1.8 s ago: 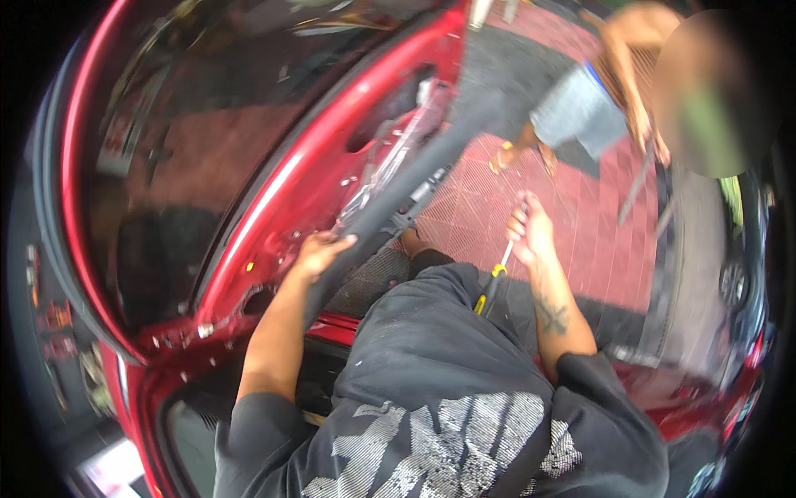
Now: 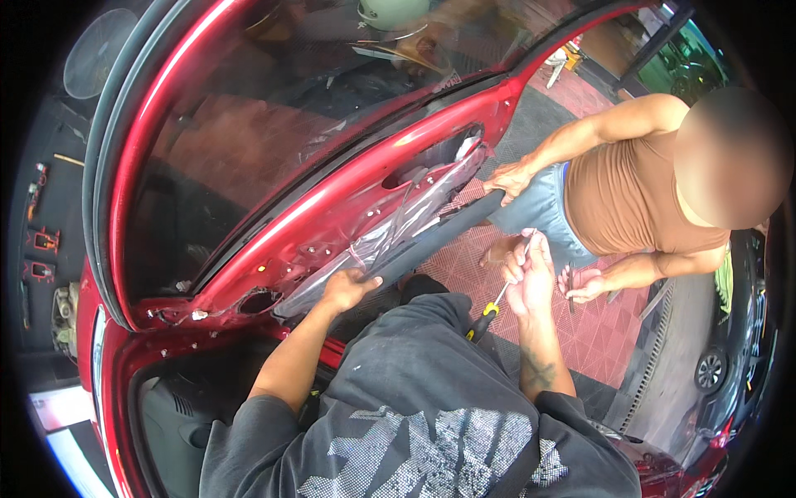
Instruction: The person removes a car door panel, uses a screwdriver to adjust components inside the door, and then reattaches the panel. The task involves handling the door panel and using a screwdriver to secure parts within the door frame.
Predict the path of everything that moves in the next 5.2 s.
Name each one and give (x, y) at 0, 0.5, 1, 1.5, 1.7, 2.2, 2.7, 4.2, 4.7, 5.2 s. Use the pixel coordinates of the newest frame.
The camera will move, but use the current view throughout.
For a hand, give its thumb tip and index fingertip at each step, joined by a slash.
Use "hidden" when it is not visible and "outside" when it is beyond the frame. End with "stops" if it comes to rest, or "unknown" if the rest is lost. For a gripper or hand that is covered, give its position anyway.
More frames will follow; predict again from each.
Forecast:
dark gray car door panel: (417, 251) (415, 252) (435, 254) stops
yellow and black screwdriver: (490, 311) (474, 301) (470, 327) (444, 324) (486, 283) (491, 228) (478, 199) (469, 217) (468, 215) (490, 228)
left hand: (377, 280)/(359, 274) (388, 275)/(366, 273) (413, 250)/(417, 251) (416, 243)/(426, 252) (400, 245)/(407, 250) (429, 194)/(424, 196) (432, 191)/(441, 194) (432, 188)/(443, 191) (437, 185)/(438, 191) (436, 191)/(442, 197)
right hand: (543, 237)/(528, 232) (516, 214)/(498, 213) (463, 249)/(451, 260) (438, 253)/(430, 268) (509, 192)/(494, 198) (489, 258)/(491, 236) (477, 224)/(478, 209) (473, 240)/(478, 240) (464, 243)/(471, 234) (502, 267)/(502, 236)

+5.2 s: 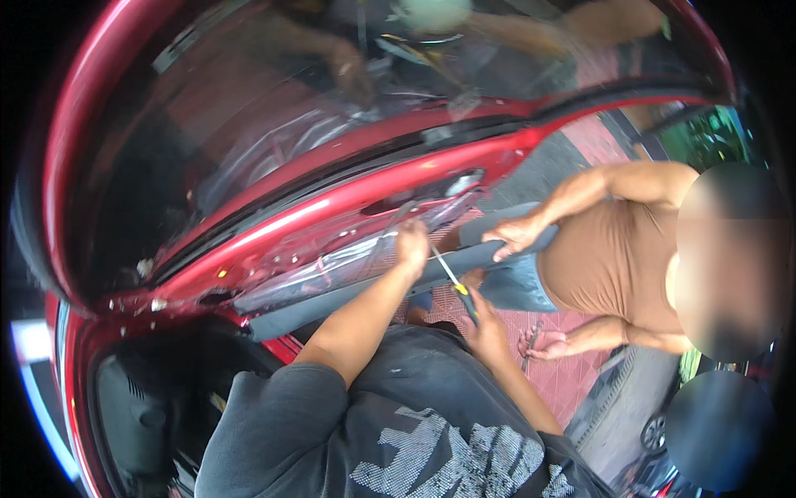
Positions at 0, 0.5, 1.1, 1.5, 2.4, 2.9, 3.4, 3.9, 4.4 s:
dark gray car door panel: (425, 276) (425, 276) (425, 276) (425, 276) (392, 291) (395, 313) (400, 305) (410, 311) (408, 311)
yellow and black screwdriver: (460, 289) (432, 340) (275, 403) (263, 450) (257, 454) stops
left hand: (419, 222)/(424, 229) (291, 325)/(307, 335) (280, 385)/(291, 380) (277, 453)/(283, 458) (244, 370)/(255, 363) (208, 353)/(223, 356) (277, 308)/(277, 307) (275, 299)/(276, 302) (278, 300)/(278, 305)
right hand: (466, 319)/(473, 289) (440, 341)/(440, 331) (303, 402)/(291, 374) (346, 354)/(337, 334) (402, 307)/(417, 278) (405, 308)/(430, 288) (402, 303)/(425, 287) (405, 310)/(424, 293) (407, 308)/(429, 294)

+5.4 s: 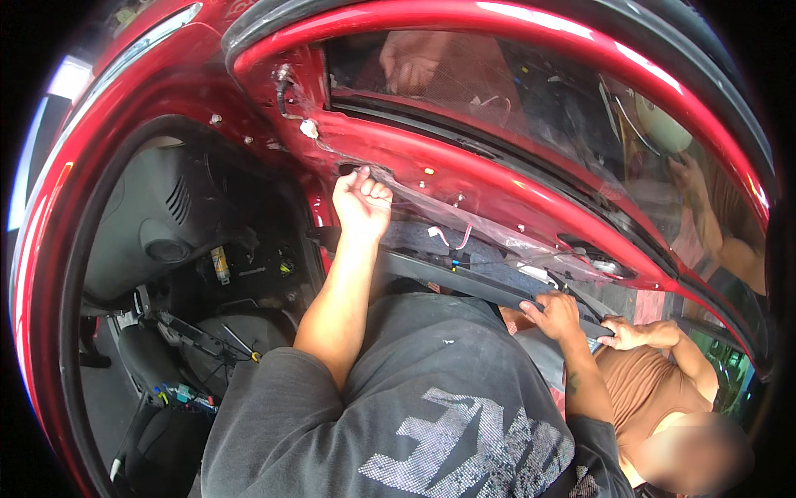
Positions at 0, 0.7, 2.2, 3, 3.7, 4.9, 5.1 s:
dark gray car door panel: (466, 279) (459, 269) (506, 298) (513, 311) (492, 295) (475, 255) (474, 255)
left hand: (360, 172)/(363, 172) (345, 169)/(333, 169) (439, 301)/(424, 275) (453, 327)/(442, 299) (467, 302)/(460, 265) (470, 269)/(467, 250) (473, 257)/(468, 240)
right hand: (523, 306)/(543, 313) (524, 304)/(546, 309) (520, 321)/(540, 316) (585, 299)/(590, 287) (515, 313)/(537, 294) (518, 265)/(527, 276) (511, 265)/(526, 277)

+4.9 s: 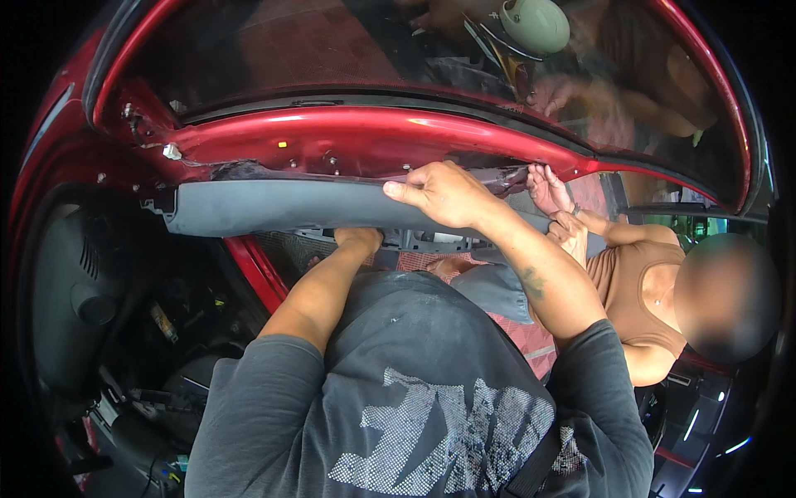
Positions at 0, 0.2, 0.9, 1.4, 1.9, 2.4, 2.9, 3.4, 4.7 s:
dark gray car door panel: (367, 209) (366, 209) (355, 197) (346, 196) (345, 196) (401, 209) (392, 211) (351, 209) (381, 200)
left hand: (375, 228)/(367, 212) (373, 215)/(363, 202) (365, 225)/(352, 216) (344, 221)/(336, 221) (333, 225)/(329, 235) (324, 212)/(320, 211) (324, 223)/(319, 231) stops
right hand: (386, 189)/(413, 200) (379, 191)/(412, 201) (372, 169)/(405, 182) (371, 169)/(403, 180) (374, 194)/(402, 169) (374, 207)/(399, 178) (376, 214)/(400, 192) (400, 201)/(413, 180) (442, 212)/(440, 207)

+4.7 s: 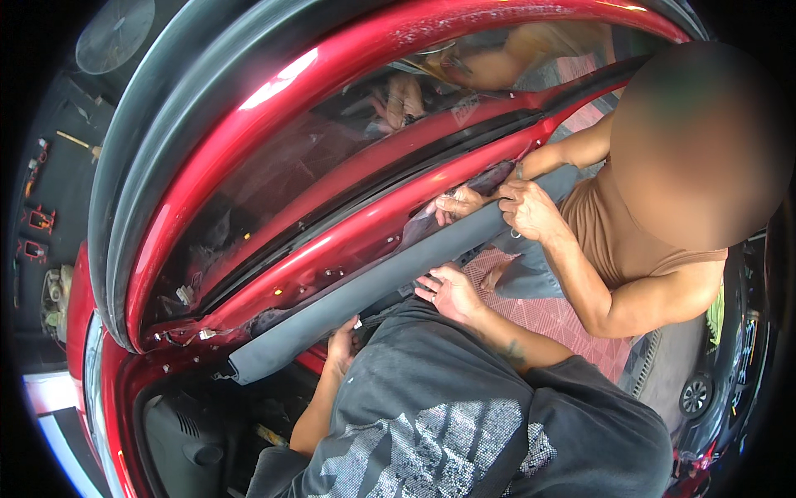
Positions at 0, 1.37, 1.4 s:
dark gray car door panel: (386, 281) (395, 243) (396, 241)
pink wire with white connector: (357, 324) (364, 298) (364, 298)
left hand: (356, 316)/(354, 320) (331, 312)/(341, 299) (329, 312)/(341, 298)
right hand: (434, 269)/(432, 264) (449, 217)/(418, 230) (449, 216)/(417, 227)

